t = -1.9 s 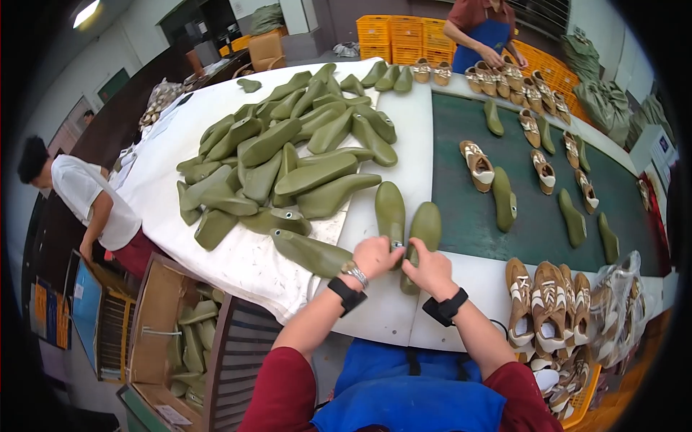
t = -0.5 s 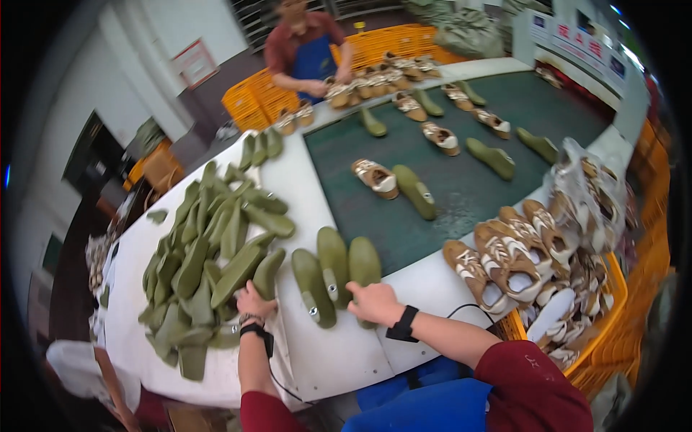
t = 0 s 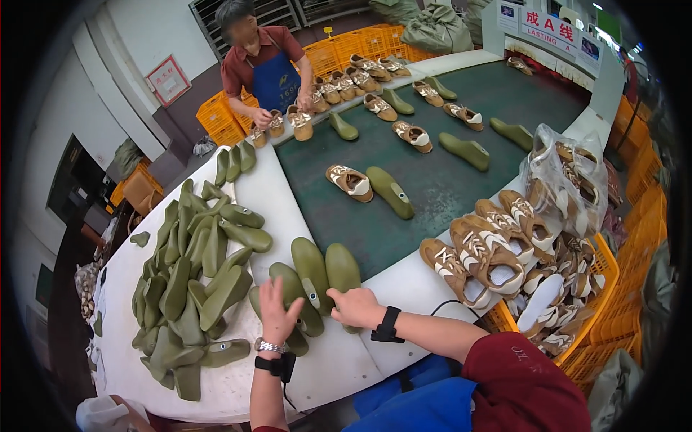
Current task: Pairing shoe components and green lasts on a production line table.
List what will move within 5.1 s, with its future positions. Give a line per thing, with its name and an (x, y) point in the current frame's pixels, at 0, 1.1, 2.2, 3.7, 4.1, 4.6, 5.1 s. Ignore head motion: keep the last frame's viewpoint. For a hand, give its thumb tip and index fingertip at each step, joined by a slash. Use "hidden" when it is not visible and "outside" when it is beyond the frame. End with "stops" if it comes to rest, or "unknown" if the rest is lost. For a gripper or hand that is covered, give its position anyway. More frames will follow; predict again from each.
green shoe last: (343, 275) (327, 232) (344, 224) stops
brown and white sneaker: (487, 254) (487, 254) (450, 264) (380, 297) (353, 291) (304, 213) (311, 200)
left hand: (300, 300)/(278, 279) (333, 345)/(315, 308) (430, 288)/(426, 280) (379, 329)/(393, 317) (352, 315)/(341, 292) (338, 333)/(313, 318) (335, 334)/(304, 314)
right hand: (337, 310)/(334, 294) (336, 247)/(334, 227) (445, 331)/(449, 320) (419, 288)/(418, 278) (392, 338)/(382, 319) (312, 224)/(308, 215) (308, 255)/(302, 246)

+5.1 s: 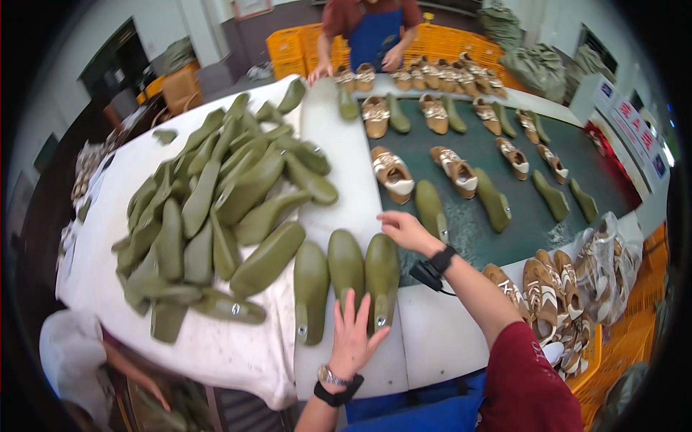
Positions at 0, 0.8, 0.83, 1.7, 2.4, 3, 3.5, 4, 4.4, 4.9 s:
green shoe last: (346, 272) (357, 285) (362, 282) (357, 286) (359, 285) (353, 283) stops
green shoe last: (267, 259) (256, 267) (263, 262) (282, 279) stops
green shoe last: (229, 308) (229, 308) (229, 308) (229, 308) (242, 312) (265, 318) (267, 321) (264, 312) stops
green shoe last: (304, 154) (304, 154) (304, 154) (304, 154) (304, 154) (304, 154) (304, 153) (362, 203) (373, 210) (373, 210)
green shoe last: (310, 180) (310, 180) (310, 180) (310, 180) (310, 180) (310, 180) (310, 180) (310, 180) (299, 149) (297, 134)
left hand: (386, 329)/(363, 297) (299, 230)/(302, 205) (299, 236)/(301, 210) (297, 322)/(280, 295) (243, 323)/(250, 311) (297, 348)/(278, 329) (294, 357)/(290, 344) (297, 351)/(289, 336) stops
right hand: (383, 230)/(377, 217) (361, 307)/(369, 281) (360, 311)/(368, 284) (357, 312)/(367, 286) (358, 310)/(368, 285) (378, 221)/(378, 214) (321, 157)/(327, 152) (365, 211)/(384, 202) (328, 169)/(329, 172) (310, 214)/(304, 202)

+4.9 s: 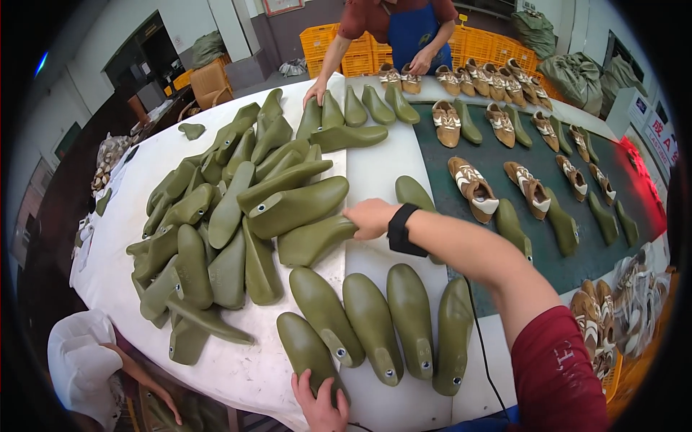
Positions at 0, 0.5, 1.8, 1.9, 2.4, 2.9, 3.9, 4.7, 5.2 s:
green shoe last: (308, 354) (306, 355) (316, 366) stops
green shoe last: (315, 240) (366, 222) (381, 229) stops
brown and white sneaker: (555, 335) (555, 335) (555, 335) (555, 335) (531, 347) (557, 346) (517, 373) (512, 365) (517, 346)
left hand: (338, 391)/(330, 380) (333, 390)/(325, 378) (324, 379)/(307, 366) (368, 390)/(351, 375) (520, 364)/(533, 332) (554, 364)/(569, 341) (539, 388)/(545, 365) (508, 365)/(513, 349) (538, 382)/(546, 379)
right hand: (360, 234)/(352, 219) (363, 227)/(358, 200) (494, 354)/(492, 344) (530, 389)/(531, 379) (531, 375)/(542, 360) (561, 367)/(572, 353) (535, 386)/(543, 375) (529, 417)/(530, 418) (549, 385)/(557, 376)

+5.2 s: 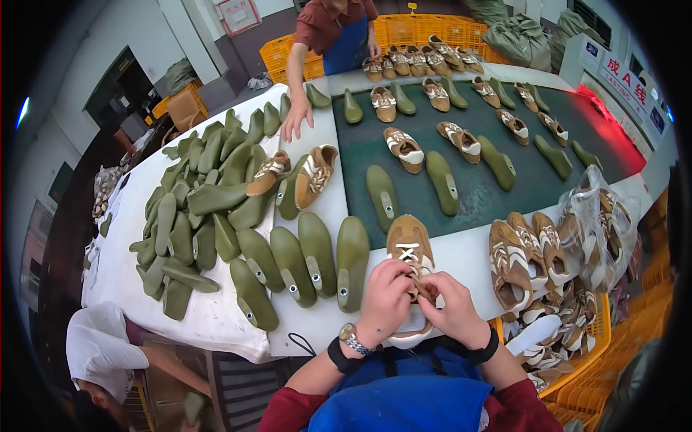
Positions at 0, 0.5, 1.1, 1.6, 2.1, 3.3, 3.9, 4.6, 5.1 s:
brown and white sneaker: (410, 270) (406, 255) (393, 250) (400, 264) (389, 280) (368, 153) stops
brown and white sneaker: (268, 173) (268, 173) (268, 173) (268, 173) (268, 173) (268, 173) (291, 139) (517, 266) (535, 234)
brown and white sneaker: (315, 176) (315, 176) (315, 176) (315, 176) (315, 176) (315, 176) (322, 178) (428, 312) (385, 255)
left hand: (404, 290)/(409, 286) (386, 283)/(377, 251) (376, 284)/(369, 260) (380, 283)/(377, 258) (375, 274)/(378, 252) (325, 308)/(311, 283) (318, 303)/(310, 281) (362, 331)/(364, 279) (340, 299)/(313, 268)
right hand: (422, 296)/(424, 284) (427, 269)/(434, 260) (416, 281)/(425, 243) (419, 278)/(424, 247) (406, 291)/(409, 272) (300, 160)/(317, 138) (305, 163)/(317, 162) (418, 283)/(420, 276) (471, 233)/(480, 211)

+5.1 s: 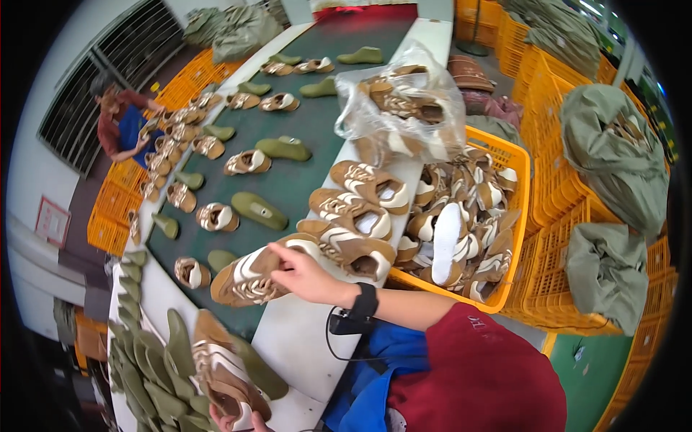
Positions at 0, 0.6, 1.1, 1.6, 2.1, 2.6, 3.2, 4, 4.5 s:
green shoe last: (181, 342) (181, 342) (181, 342) (181, 342) (181, 342) (181, 342) (177, 342) (212, 295) (203, 307)
brown and white sneaker: (263, 271) (297, 292) (306, 281) (313, 275) (289, 275) stops
brown and white sneaker: (225, 370) (284, 334) (293, 318) stops
left hand: (251, 408)/(217, 407) (311, 369)/(298, 364) (317, 355)/(307, 346) (328, 356)/(309, 337) (312, 376)/(294, 365) (269, 418)/(252, 417) (315, 409)/(293, 410) (312, 412)/(291, 412) (312, 414)/(290, 413)
right hand: (273, 275)/(268, 247) (342, 304)/(330, 298) (340, 324)/(328, 314) (350, 308)/(335, 290) (339, 255)/(330, 248) (251, 389)/(244, 390) (190, 366)/(184, 361) (221, 307)/(222, 306) (221, 320)/(211, 314)

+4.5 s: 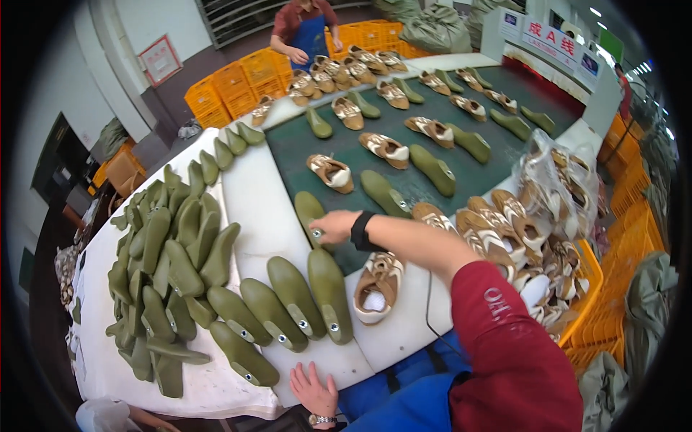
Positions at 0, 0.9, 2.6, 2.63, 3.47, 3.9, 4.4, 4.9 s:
green shoe last: (311, 218) (327, 217) (327, 217) (327, 217) (327, 217) (327, 217) (327, 217) (326, 210)
brown and white sneaker: (435, 220) (452, 270) (424, 271) stops
brown and white sneaker: (377, 286) (418, 283) (362, 303) (359, 306) (358, 313) (368, 313) (322, 339) (314, 355)
left hand: (330, 378)/(311, 365) (438, 330)/(437, 316) (336, 334)/(323, 321) (341, 336)/(329, 322) (381, 343)/(371, 332) (366, 336)/(364, 322) (307, 364)/(295, 347) (298, 377)/(283, 364)
right hand: (322, 241)/(312, 229) (473, 311)/(472, 300) (380, 333)/(381, 338) (377, 331)/(377, 336) (380, 328)/(372, 316) (378, 330)/(372, 314) (356, 215)/(349, 203) (331, 231)/(322, 212)

